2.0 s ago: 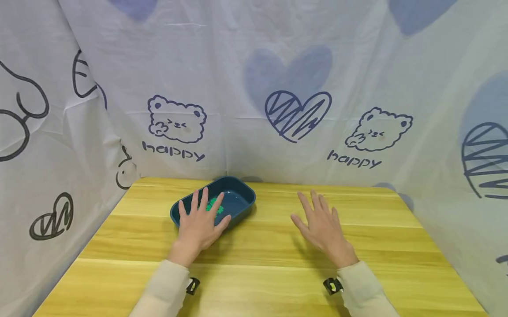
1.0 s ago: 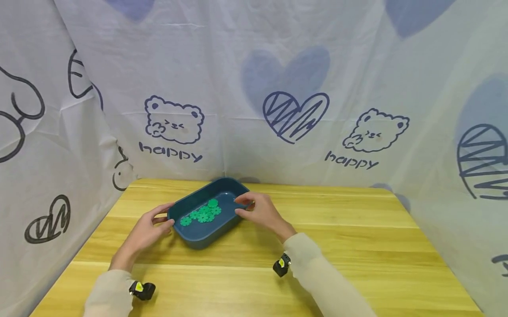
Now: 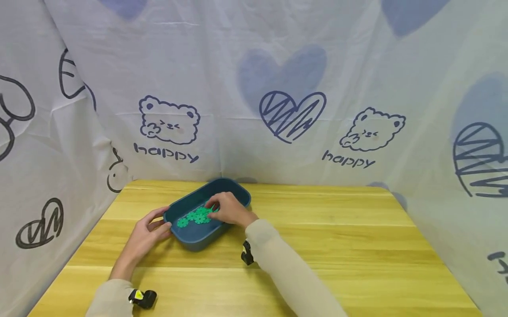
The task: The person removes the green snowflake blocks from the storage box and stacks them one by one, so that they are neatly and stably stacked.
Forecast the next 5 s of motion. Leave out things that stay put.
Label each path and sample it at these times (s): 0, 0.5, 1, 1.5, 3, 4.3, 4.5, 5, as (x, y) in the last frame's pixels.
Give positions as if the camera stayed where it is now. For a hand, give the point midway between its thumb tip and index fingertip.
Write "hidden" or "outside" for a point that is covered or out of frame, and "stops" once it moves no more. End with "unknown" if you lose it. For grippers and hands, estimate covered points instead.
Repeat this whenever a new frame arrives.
green snowflake block: (198, 219) (198, 219) (199, 219) (199, 220) (246, 209) (290, 237) (292, 239) (294, 240)
right hand: (208, 209) (202, 213) (202, 215) (200, 216) (244, 209) (286, 234) (288, 236) (290, 237)

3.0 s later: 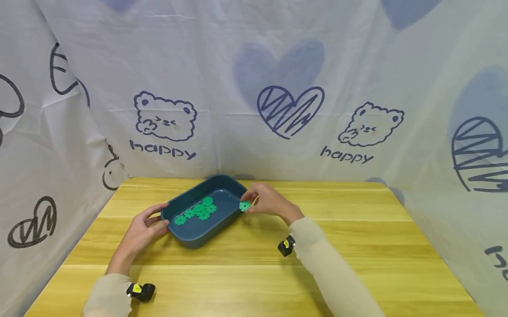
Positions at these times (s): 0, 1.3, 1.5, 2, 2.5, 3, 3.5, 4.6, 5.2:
green snowflake block: (245, 206) (288, 233) (290, 235) (293, 236) stops
right hand: (242, 205) (284, 230) (286, 232) (289, 233) (290, 234) (277, 221) (240, 200) (206, 213) (204, 215)

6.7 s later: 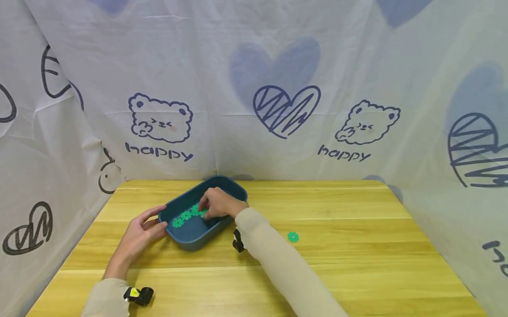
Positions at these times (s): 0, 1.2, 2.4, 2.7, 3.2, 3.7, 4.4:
green snowflake block: (203, 213) (243, 212) (289, 231) (292, 234) (293, 235) (293, 234) hidden
right hand: (202, 211) (240, 212) (281, 228) (284, 231) stops

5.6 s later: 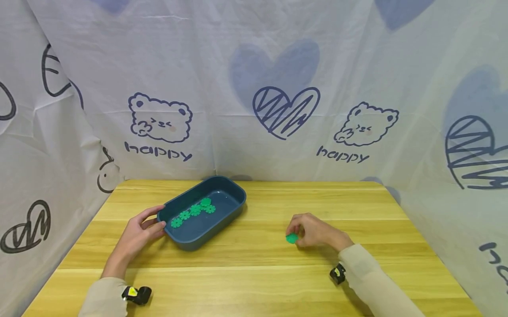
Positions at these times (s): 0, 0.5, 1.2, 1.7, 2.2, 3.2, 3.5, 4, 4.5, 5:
right hand: (288, 236) (285, 236) (286, 236) (286, 236) (285, 236) (286, 236) (284, 234) (268, 216) (240, 206) (218, 204)

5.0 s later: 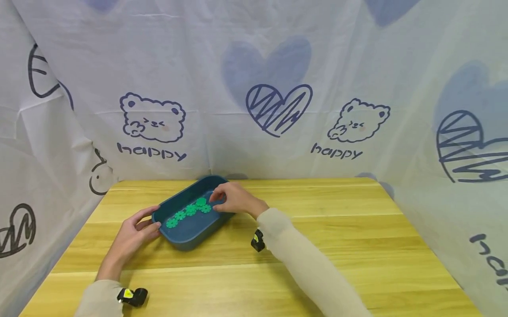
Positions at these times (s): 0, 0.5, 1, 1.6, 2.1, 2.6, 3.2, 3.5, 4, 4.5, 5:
green snowflake block: (206, 209) (206, 209) (205, 208) (205, 211) (206, 214) (206, 216) (203, 208) (207, 204) (227, 205) (255, 209) (275, 219)
right hand: (213, 203) (205, 207) (205, 208) (205, 209) (206, 211) (206, 212) (202, 205) (207, 202) (226, 203) (252, 209) (270, 218)

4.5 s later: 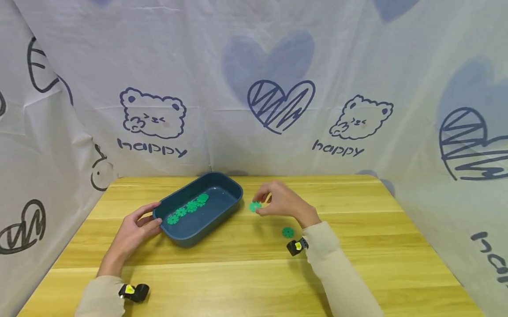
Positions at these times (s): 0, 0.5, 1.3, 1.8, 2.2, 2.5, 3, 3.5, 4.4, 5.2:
green snowflake block: (256, 206) (276, 216) (287, 228) (288, 230) stops
right hand: (252, 206) (271, 215) (283, 226) stops

